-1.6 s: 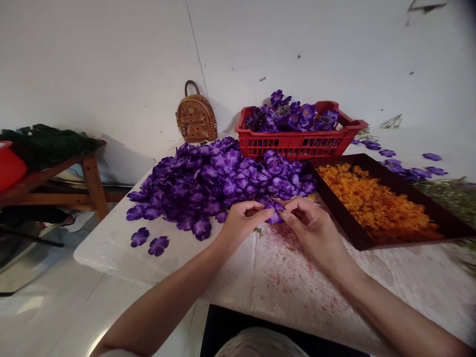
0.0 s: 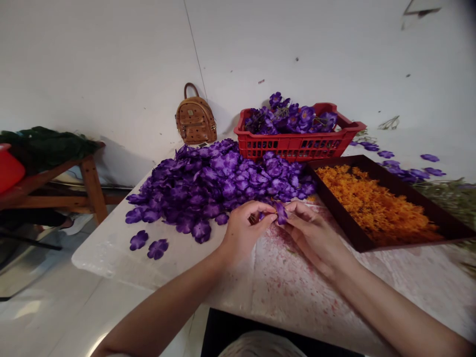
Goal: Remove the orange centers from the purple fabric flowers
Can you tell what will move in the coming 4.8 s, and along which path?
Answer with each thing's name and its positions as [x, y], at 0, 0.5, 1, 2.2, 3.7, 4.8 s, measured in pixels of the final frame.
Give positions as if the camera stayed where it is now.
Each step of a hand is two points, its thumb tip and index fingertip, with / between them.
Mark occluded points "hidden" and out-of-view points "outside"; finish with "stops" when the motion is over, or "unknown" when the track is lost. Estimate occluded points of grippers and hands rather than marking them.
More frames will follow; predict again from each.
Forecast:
green plastic stem sprig: [254, 220] [263, 232] [262, 232] [264, 229] [253, 270] [253, 270]
purple fabric flower: [280, 213] [279, 216] [278, 213] [281, 208] [252, 250] [252, 250]
left hand: [275, 214]/[276, 214] [279, 214]/[274, 220] [279, 214]/[271, 220] [274, 213]/[274, 216] [264, 219]/[268, 223] [269, 212]/[269, 213]
right hand: [281, 210]/[287, 218] [283, 207]/[283, 217] [272, 224]/[275, 216] [284, 210]/[285, 220] [274, 229]/[271, 234] [271, 216]/[276, 224]

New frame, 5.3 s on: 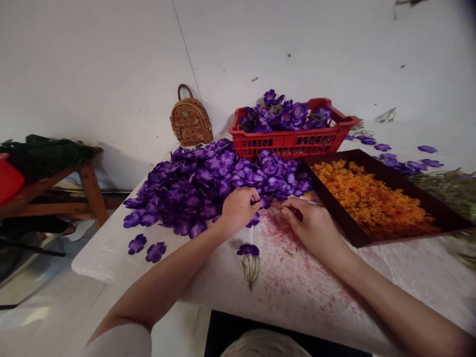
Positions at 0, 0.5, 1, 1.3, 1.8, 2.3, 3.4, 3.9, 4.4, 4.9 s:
purple fabric flower: [263, 202] [266, 202] [269, 205] [272, 204] [270, 204] [275, 207] [272, 204] [276, 207] [278, 209] [281, 208]
left hand: [260, 204]/[259, 204] [261, 198]/[261, 203] [266, 202]/[267, 202] [270, 199]/[271, 203] [265, 201]/[262, 201] [276, 208]/[277, 212] [269, 206]/[273, 198] [274, 208]/[270, 208] [278, 209]/[272, 209] [276, 208]/[277, 209]
right hand: [285, 209]/[281, 212] [293, 213]/[291, 214] [284, 205]/[282, 208] [274, 205]/[280, 211] [279, 223]/[274, 220] [281, 207]/[280, 210] [283, 204]/[284, 210] [282, 205]/[284, 213] stops

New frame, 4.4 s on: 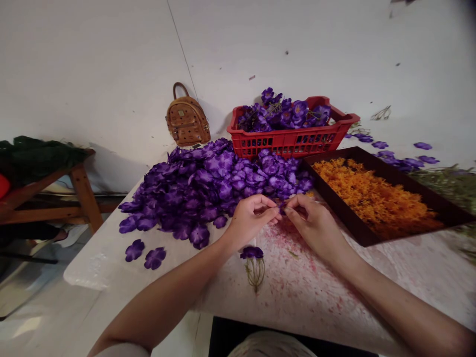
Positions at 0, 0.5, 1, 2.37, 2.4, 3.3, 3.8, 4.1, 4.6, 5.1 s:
large purple fabric petal layer: hidden hidden hidden [239, 213] [240, 212] [246, 213] [250, 212] [267, 209] [273, 210] [280, 212]
left hand: [282, 209]/[276, 210] [279, 209]/[281, 210] [280, 204]/[277, 211] [236, 208]/[232, 207] [236, 208]/[233, 207] [250, 213]/[248, 204] [248, 203]/[250, 208] [262, 202]/[262, 206] [272, 209]/[267, 213] [274, 208]/[274, 210]

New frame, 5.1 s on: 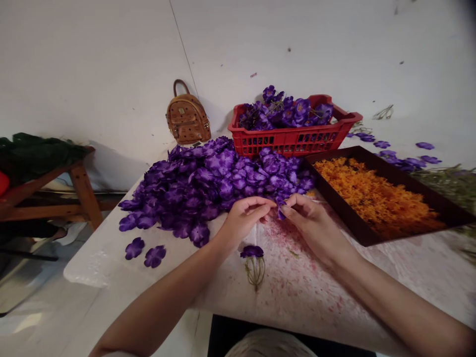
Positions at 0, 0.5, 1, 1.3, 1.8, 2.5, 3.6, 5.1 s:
green plastic stem sprig: [255, 272] [255, 272] [255, 272] [255, 272] [258, 283] [267, 228] [275, 222] [271, 228]
purple fabric flower: [252, 252] [252, 252] [252, 252] [252, 252] [259, 254] [277, 225] [286, 226] [275, 233]
purple fabric flower: [280, 209] [284, 210] [282, 205] [282, 209] [294, 219] [320, 210] [292, 205] [286, 208]
left hand: [275, 208]/[275, 209] [273, 209]/[273, 214] [277, 206]/[270, 213] [279, 212]/[268, 219] [278, 288]/[260, 278] [268, 214]/[271, 221] [275, 204]/[277, 215] [275, 218]/[278, 222]
right hand: [280, 206]/[287, 215] [280, 205]/[288, 215] [272, 217]/[276, 209] [275, 214]/[277, 214] [285, 206]/[293, 215] [292, 202]/[297, 213] [286, 203]/[290, 213] [280, 210]/[289, 221]

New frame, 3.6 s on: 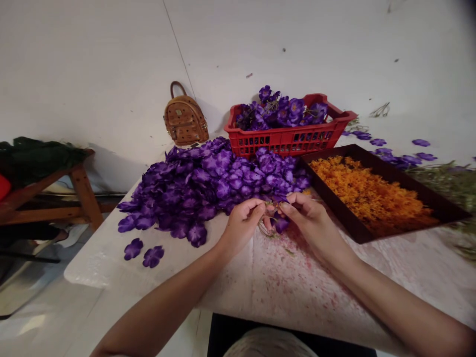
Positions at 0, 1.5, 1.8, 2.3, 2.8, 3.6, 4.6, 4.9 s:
green plastic stem sprig: [269, 220] [265, 226] [259, 240] [253, 256] stops
purple fabric flower: [280, 224] [270, 232] [266, 230] [256, 241] stops
purple fabric flower: [281, 203] [276, 206] [270, 216] [251, 234] stops
small purple fabric flower: hidden hidden hidden [261, 201] [269, 204] [269, 204] [274, 207] [272, 209]
left hand: [270, 203]/[272, 214] [270, 216]/[274, 221] [260, 210]/[261, 218] [256, 203]/[260, 205] [268, 201]/[263, 205] [261, 201]/[260, 204] [277, 211]/[280, 210] [274, 207]/[276, 210]
right hand: [280, 202]/[285, 212] [275, 209]/[284, 220] [270, 218]/[283, 227] [259, 229]/[270, 235] [272, 205]/[274, 207] unknown

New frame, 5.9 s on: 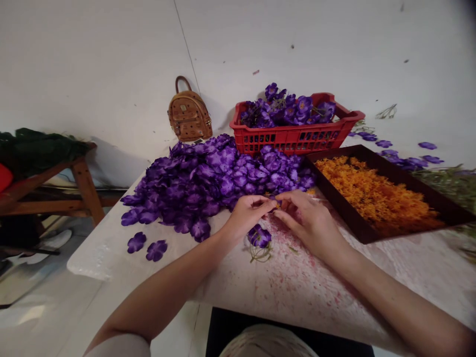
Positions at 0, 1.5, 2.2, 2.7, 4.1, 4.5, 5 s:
small purple fabric flower: [275, 203] [274, 201] [277, 204] [285, 206] [282, 201] [283, 203] [279, 204]
large purple fabric petal layer: hidden hidden hidden hidden [199, 229] [210, 215] [248, 208]
left hand: [281, 202]/[277, 209] [271, 204]/[276, 194] [274, 204]/[273, 199] [278, 205]/[278, 205] [194, 237]/[197, 224] [207, 215]/[210, 218] [244, 205]/[240, 218]
right hand: [278, 210]/[275, 205] [281, 204]/[285, 211] [281, 207]/[285, 214] [283, 205]/[291, 211] [281, 205]/[289, 213] stops

